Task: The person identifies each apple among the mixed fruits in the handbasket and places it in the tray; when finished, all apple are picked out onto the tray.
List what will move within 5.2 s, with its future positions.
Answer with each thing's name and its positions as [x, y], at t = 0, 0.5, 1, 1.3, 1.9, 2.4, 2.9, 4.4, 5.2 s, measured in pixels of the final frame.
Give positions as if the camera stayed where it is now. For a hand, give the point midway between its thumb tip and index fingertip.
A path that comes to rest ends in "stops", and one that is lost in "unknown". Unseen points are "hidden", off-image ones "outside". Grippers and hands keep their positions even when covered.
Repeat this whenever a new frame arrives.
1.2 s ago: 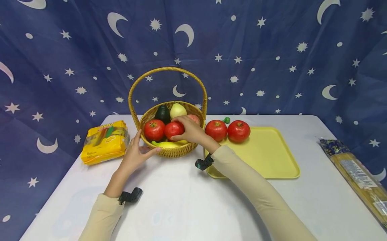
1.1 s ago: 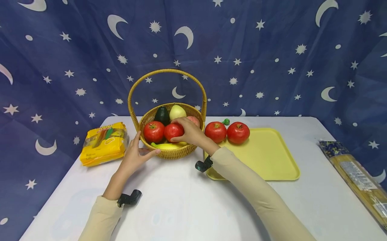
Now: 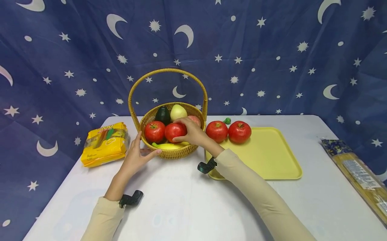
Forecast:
red apple: [176, 133] [177, 132] [177, 134] [177, 134] [178, 133] [178, 133] [180, 133] [200, 133] [213, 139]
right hand: [172, 131] [174, 131] [174, 133] [174, 133] [177, 132] [180, 132] [182, 132] [203, 133] [217, 138]

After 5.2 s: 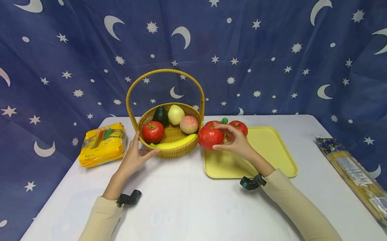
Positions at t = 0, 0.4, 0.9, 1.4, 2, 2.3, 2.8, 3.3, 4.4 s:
red apple: [210, 138] [214, 141] [216, 146] stops
right hand: [213, 137] [217, 140] [219, 145] [220, 148] [221, 151] [222, 151] [221, 151] [222, 147] [224, 142]

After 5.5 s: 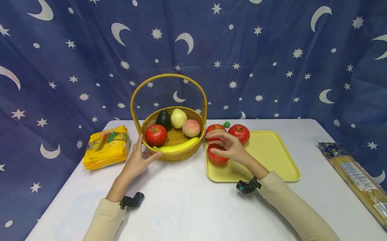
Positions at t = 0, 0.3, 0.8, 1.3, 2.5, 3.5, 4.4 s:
right hand: [210, 144] [202, 144] [186, 146] [176, 142] [159, 132] [156, 135] [156, 137]

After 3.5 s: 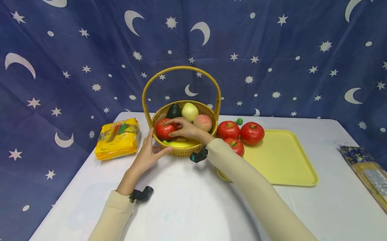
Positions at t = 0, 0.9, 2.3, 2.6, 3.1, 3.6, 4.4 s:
red apple: [166, 129] [167, 132] [171, 131] [171, 131] [173, 132] [176, 133] [183, 134]
right hand: [166, 130] [166, 132] [167, 131] [168, 130] [170, 131] [172, 131] [181, 131]

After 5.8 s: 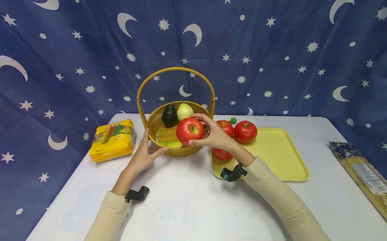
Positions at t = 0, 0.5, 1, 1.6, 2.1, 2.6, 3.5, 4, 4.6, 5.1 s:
red apple: [190, 131] [201, 128] [209, 130] [220, 132] [231, 131] [243, 131] [252, 138] [254, 141] [255, 146] [255, 151]
right hand: [190, 129] [201, 125] [209, 127] [220, 129] [232, 128] [244, 128] [254, 136] [255, 138] [255, 142] [254, 147]

